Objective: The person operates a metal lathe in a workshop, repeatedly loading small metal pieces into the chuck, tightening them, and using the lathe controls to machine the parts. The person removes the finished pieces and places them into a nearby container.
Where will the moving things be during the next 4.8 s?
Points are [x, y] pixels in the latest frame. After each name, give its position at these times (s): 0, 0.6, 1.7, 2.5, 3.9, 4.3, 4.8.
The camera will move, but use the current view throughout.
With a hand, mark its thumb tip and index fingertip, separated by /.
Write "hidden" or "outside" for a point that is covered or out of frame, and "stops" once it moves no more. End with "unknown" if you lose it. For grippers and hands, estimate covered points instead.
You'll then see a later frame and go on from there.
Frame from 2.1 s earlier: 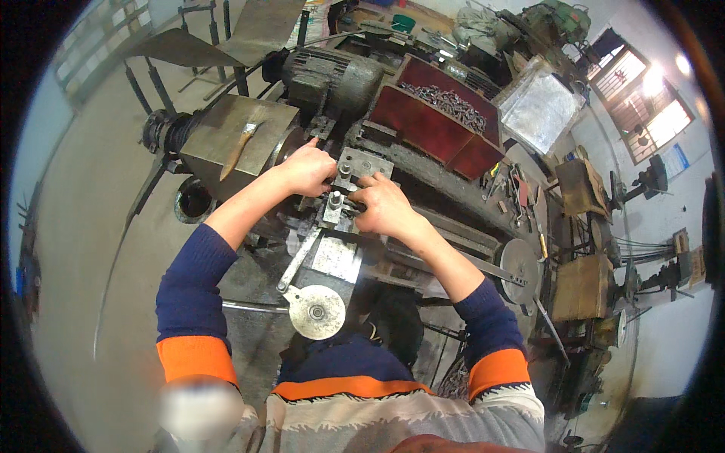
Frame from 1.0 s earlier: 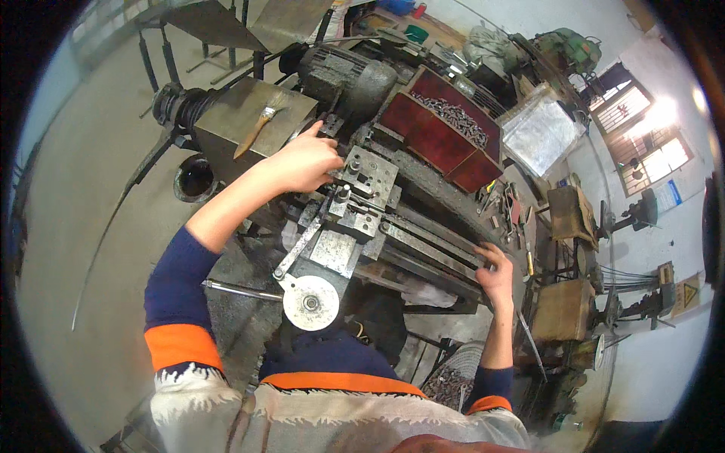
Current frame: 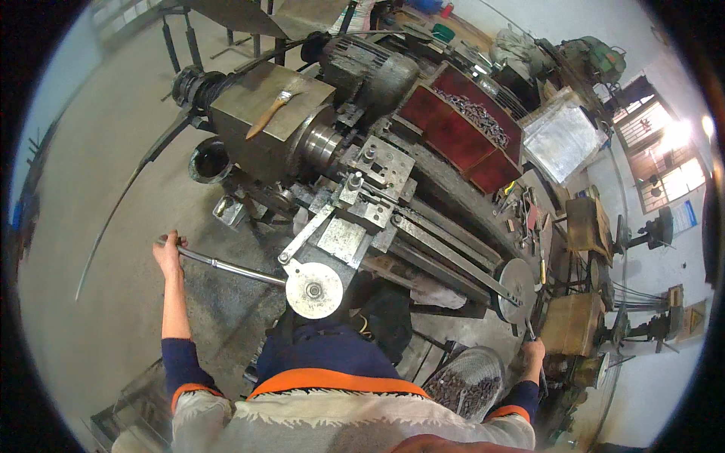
steel offset ring wrench: [532, 221] [532, 221] [532, 221] [532, 221] [537, 212] [490, 185] [429, 159]
chrome feed lever with pale disc: [227, 266] [220, 286] [225, 271] [212, 273] [220, 274] stops
steel feed lever with grey disc: [536, 351] [517, 358] [508, 366] [525, 358] [531, 341] stops
left hand: [170, 233]/[169, 235] [163, 264]/[158, 259] [165, 244]/[157, 239] [160, 244]/[157, 237] [162, 247]/[161, 246] [193, 234]/[187, 219] [203, 233]/[199, 221]
right hand: [526, 345]/[533, 341] [512, 363]/[515, 364] [507, 367]/[513, 365] [518, 352]/[525, 352] [530, 223]/[529, 226] [501, 247]/[500, 240] [483, 194]/[487, 188]

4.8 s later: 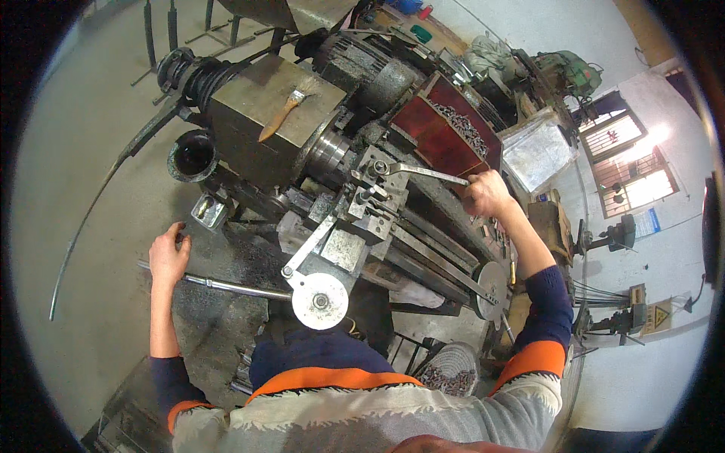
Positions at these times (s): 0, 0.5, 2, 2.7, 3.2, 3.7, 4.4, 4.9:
steel offset ring wrench: [428, 172] [420, 154] [400, 219] [392, 225] [418, 194] [417, 177] [409, 169] [409, 198]
right hand: [469, 203]/[472, 198] [460, 170]/[463, 162] [403, 292]/[416, 280] [391, 283]/[378, 285] [444, 245]/[444, 238] [463, 212]/[467, 206] [451, 193]/[455, 189] [435, 243]/[442, 239]

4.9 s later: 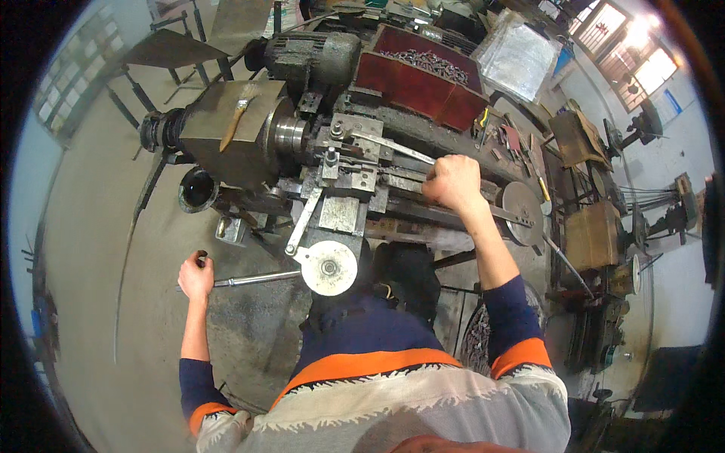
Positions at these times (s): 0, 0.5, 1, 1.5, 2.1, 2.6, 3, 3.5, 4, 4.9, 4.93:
steel offset ring wrench: [397, 147] [386, 159] [436, 116] [360, 104] [351, 110] [350, 108] [400, 109] [409, 126] [426, 131] [411, 150] [408, 154]
left hand: [206, 260]/[203, 254] [204, 260]/[201, 253] [249, 184]/[247, 174] [303, 150]/[304, 140] [311, 149]/[310, 145] [309, 149]/[310, 145] [269, 176]/[271, 164] [235, 258]/[233, 245] [231, 254]/[229, 245] stops
right hand: [433, 179]/[441, 174] [417, 209]/[427, 204] [442, 189]/[429, 174] [365, 173]/[358, 157] [359, 179]/[354, 159] [358, 178]/[353, 158] [414, 183]/[407, 162] [452, 152]/[456, 144] [462, 165]/[455, 156] [440, 184]/[447, 182] [437, 192]/[445, 190]

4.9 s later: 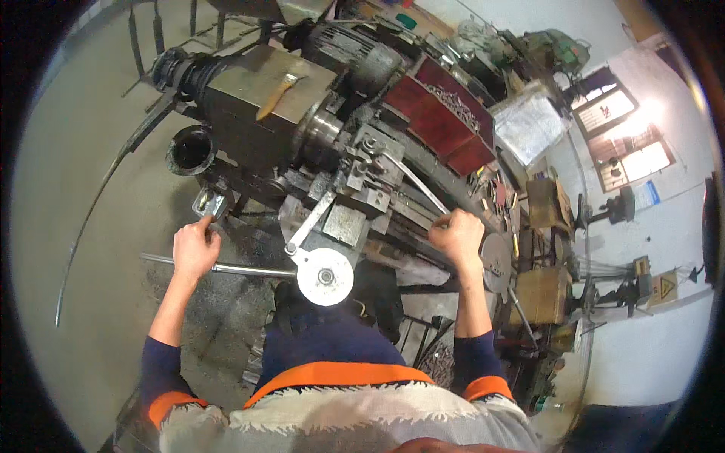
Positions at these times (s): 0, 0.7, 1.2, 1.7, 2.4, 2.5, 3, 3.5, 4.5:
steel offset ring wrench: [417, 182] [481, 169] [498, 201] stops
chrome feed lever with pale disc: [229, 268] [229, 268] [229, 268] [223, 251] [210, 221] [210, 221] [210, 221] [220, 218] [219, 217]
steel feed lever with grey disc: [523, 317] [523, 317] [523, 317] [521, 308] [502, 329] [500, 331] [501, 329] [498, 338] [495, 336]
left hand: [212, 233]/[212, 220] [187, 234]/[188, 217] [175, 222]/[170, 217] [193, 190]/[191, 183] [156, 191]/[156, 184] [177, 215]/[169, 208] [186, 199]/[188, 195] [192, 162]/[190, 168] [193, 167]/[189, 168]
right hand: [439, 226]/[446, 226] [484, 226]/[480, 221] [496, 217]/[500, 219] [512, 310]/[512, 304] [496, 325]/[497, 327] [493, 327]/[496, 330] [494, 327]/[497, 328] [490, 349]/[493, 355] [486, 351]/[488, 356]

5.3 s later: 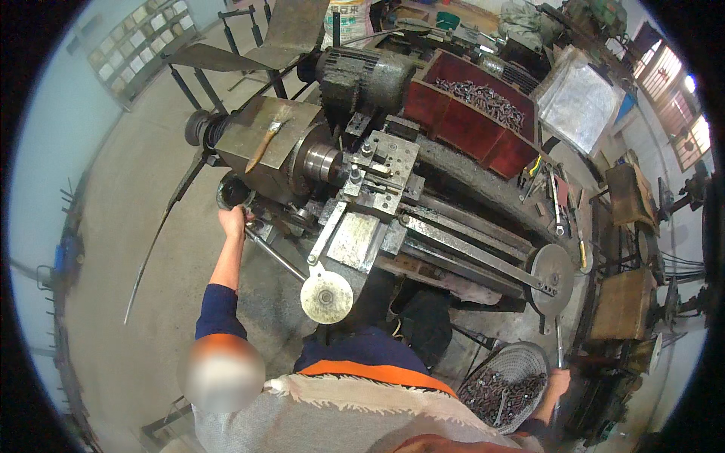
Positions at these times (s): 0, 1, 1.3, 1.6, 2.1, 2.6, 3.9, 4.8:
chrome feed lever with pale disc: [261, 242] [258, 242] [250, 267] [244, 297] [249, 304] [247, 297] [248, 305] [247, 297]
steel feed lever with grey disc: [560, 358] [575, 346] [572, 349] [566, 356] [556, 363] [555, 364] [578, 349] [559, 365]
left hand: [240, 207]/[241, 208] [232, 207]/[230, 205] [210, 238]/[208, 236] [200, 280]/[195, 277] [201, 282]/[193, 277] [202, 275]/[194, 269] [235, 240]/[230, 231] [190, 259]/[192, 255]
right hand: [556, 370]/[560, 374] [575, 351]/[580, 354] [571, 354]/[576, 358] [563, 365]/[567, 370] [549, 378]/[550, 383] [548, 380]/[550, 386] [574, 348]/[579, 349] [548, 374]/[556, 377]

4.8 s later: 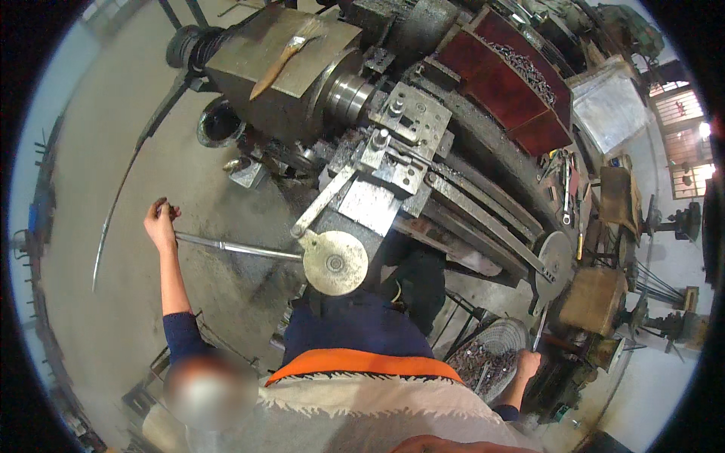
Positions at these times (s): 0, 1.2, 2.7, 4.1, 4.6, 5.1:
steel feed lever with grey disc: [535, 345] [567, 313] [580, 339] stops
long chuck clamping lever: [131, 162] [131, 162] [127, 170] [146, 184] stops
small cylindrical metal piece: hidden hidden [363, 97] [367, 164] [377, 189] hidden
left hand: [164, 202]/[166, 197] [183, 200]/[181, 196] [110, 166]/[106, 163] [369, 163]/[369, 176] [364, 195]/[366, 193] [328, 181]/[331, 162]
right hand: [524, 353]/[531, 356] [565, 307]/[567, 310] [378, 105]/[369, 98] [382, 202]/[365, 177] [399, 250]/[382, 204] [410, 211]/[395, 176]

